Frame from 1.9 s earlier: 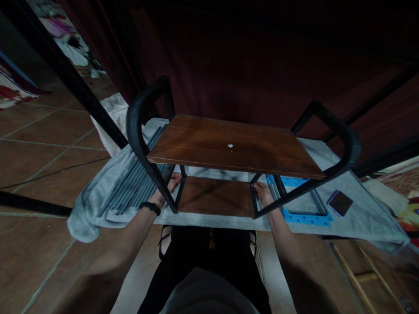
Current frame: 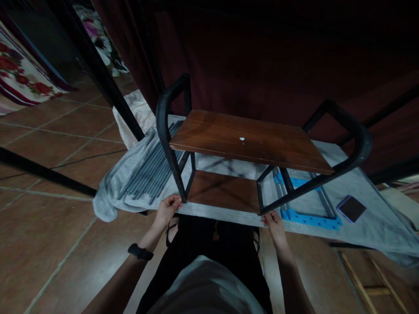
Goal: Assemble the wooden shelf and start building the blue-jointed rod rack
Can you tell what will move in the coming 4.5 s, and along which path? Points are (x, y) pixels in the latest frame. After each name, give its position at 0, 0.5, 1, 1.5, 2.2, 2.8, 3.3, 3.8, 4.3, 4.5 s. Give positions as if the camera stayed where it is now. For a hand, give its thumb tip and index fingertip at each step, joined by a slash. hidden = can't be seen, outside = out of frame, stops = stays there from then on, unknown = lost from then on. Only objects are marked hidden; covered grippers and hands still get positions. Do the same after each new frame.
left hand: (184, 198)/(182, 202) (184, 199)/(182, 201) (183, 201)/(184, 202) (182, 201)/(184, 202) (182, 200)/(184, 201) (181, 203)/(183, 203) (181, 202)/(184, 203) (177, 209)/(183, 202) stops

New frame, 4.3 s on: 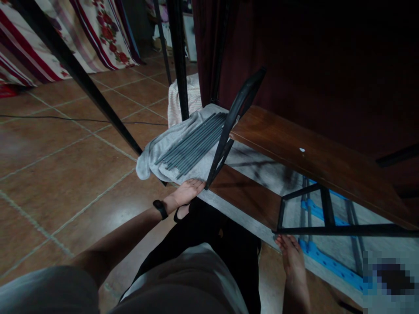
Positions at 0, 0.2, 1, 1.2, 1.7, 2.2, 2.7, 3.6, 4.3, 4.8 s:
left hand: (199, 189)/(205, 187) (198, 189)/(205, 187) (204, 186)/(206, 188) (209, 183)/(206, 187) (211, 185)/(206, 185) stops
right hand: (282, 235)/(284, 236) (282, 235)/(284, 235) (282, 231)/(282, 233) (282, 232)/(281, 234) (282, 230)/(282, 233) (282, 231)/(282, 233) (282, 232)/(281, 234) (283, 232)/(282, 233) (282, 232)/(281, 233) (289, 227)/(288, 232)

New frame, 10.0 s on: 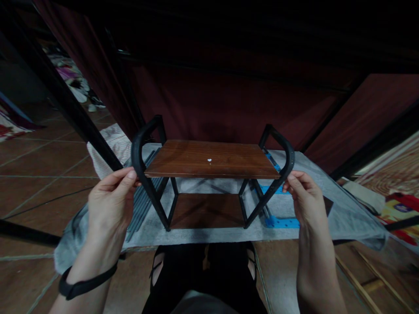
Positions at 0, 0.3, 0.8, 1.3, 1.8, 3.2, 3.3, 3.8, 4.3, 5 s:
left hand: (138, 174)/(132, 168) (137, 175)/(131, 168) (139, 173)/(133, 167) (137, 172)/(132, 167) (140, 175)/(134, 169) (140, 174)/(133, 168) (140, 174)/(132, 168) (132, 169)/(129, 165) (154, 143)/(154, 144) (161, 143)/(159, 145)
right hand: (288, 176)/(287, 176) (289, 175)/(287, 175) (289, 175)/(286, 175) (290, 177)/(287, 177) (289, 174)/(286, 174) (289, 174)/(287, 176) (288, 174)/(286, 176) (288, 169)/(286, 171) (268, 146)/(267, 149) (262, 144)/(262, 149)

